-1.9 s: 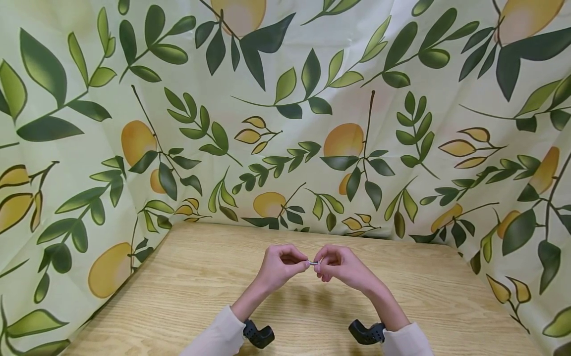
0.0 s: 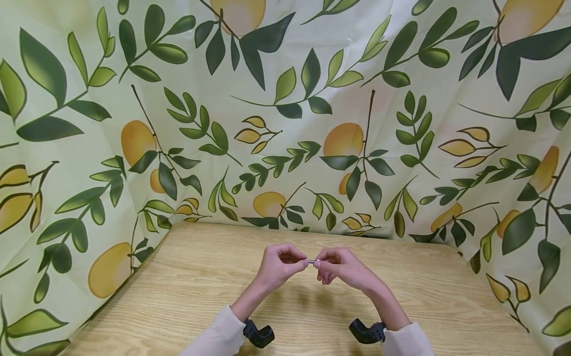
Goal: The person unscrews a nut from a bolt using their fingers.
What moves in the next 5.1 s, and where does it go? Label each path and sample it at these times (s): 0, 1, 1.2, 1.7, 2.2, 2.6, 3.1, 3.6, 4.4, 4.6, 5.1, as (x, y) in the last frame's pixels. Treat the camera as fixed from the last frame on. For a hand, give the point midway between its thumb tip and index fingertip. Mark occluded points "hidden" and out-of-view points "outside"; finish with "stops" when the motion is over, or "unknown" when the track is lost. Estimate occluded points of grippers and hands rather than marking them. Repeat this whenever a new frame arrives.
silver metal bolt: (311, 261) (312, 261) (312, 261) (312, 261) (312, 261) (313, 261) (313, 261) (311, 259) (300, 253) (290, 251) (272, 254)
left hand: (310, 264) (310, 263) (310, 263) (310, 263) (310, 263) (311, 263) (310, 263) (309, 262) (300, 256) (289, 253) (272, 254)
right hand: (318, 269) (318, 269) (318, 268) (317, 269) (318, 268) (318, 269) (319, 269) (319, 268) (324, 256) (324, 256) (322, 263)

